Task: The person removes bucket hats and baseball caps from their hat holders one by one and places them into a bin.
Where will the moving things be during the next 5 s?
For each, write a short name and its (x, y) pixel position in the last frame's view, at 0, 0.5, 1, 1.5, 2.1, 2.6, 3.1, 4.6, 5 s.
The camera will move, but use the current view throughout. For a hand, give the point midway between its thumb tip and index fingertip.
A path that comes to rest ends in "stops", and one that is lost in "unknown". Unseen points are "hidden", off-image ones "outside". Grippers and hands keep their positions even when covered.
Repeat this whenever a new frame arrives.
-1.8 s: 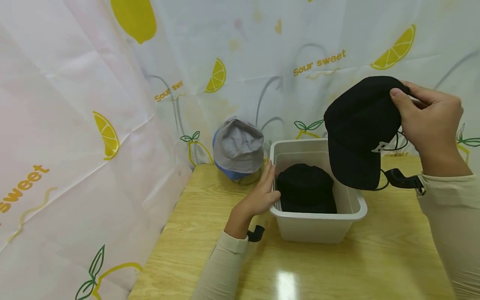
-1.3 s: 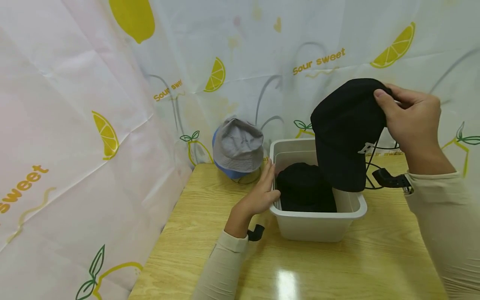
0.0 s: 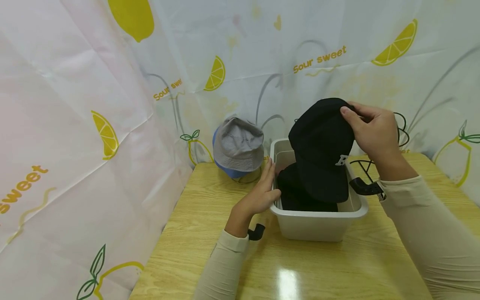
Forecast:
black baseball cap with letter R: (322, 148) (320, 155) (319, 160) (314, 165) (309, 170) (306, 173) (304, 175) (302, 183) (303, 184)
right hand: (341, 106) (338, 114) (333, 120) (323, 128) (313, 137) (308, 142) (303, 146) (292, 170) (292, 175)

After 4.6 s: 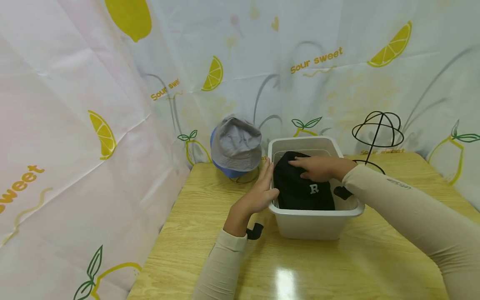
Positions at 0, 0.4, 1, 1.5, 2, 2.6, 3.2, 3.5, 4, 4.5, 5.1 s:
right hand: (289, 169) (290, 175) (290, 183) (290, 184) (295, 175) (328, 160) (357, 153) (345, 153) (334, 164) (338, 168) (339, 167)

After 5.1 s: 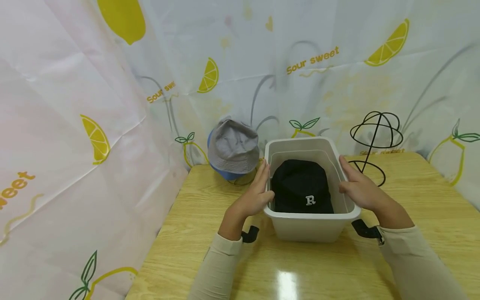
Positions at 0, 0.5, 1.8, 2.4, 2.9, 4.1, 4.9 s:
left hand: (267, 177) (265, 171) (241, 137) (229, 122) (224, 123) (220, 114) (218, 102)

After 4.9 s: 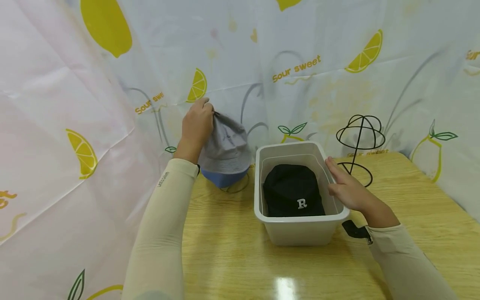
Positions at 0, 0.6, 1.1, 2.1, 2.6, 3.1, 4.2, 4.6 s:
grey bucket hat: (226, 144) (233, 140) (241, 140) (278, 145) (281, 153) (285, 155) (290, 164) (291, 169)
left hand: (207, 110) (213, 104) (220, 102) (245, 108) (252, 117) (258, 118) (270, 127) (272, 133)

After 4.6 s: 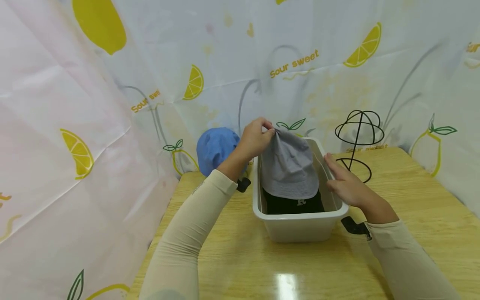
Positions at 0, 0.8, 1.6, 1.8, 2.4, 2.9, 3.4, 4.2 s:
grey bucket hat: (289, 166) (291, 175) (293, 179) (293, 180) (294, 183) (296, 183) stops
left hand: (270, 130) (280, 145) (283, 153) (283, 154) (285, 159) (289, 161) (300, 160) (301, 168)

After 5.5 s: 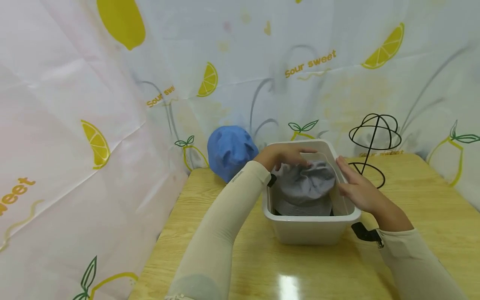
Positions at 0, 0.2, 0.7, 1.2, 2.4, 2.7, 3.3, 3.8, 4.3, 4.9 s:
blue bucket hat: (231, 152) (231, 152) (231, 152) (231, 152) (231, 152) (240, 156) (242, 155) (241, 150) (239, 146) (239, 135)
left hand: (312, 157) (311, 152) (294, 132) (266, 120) (228, 130) (224, 131) (220, 129) (220, 120) (217, 114) (215, 101)

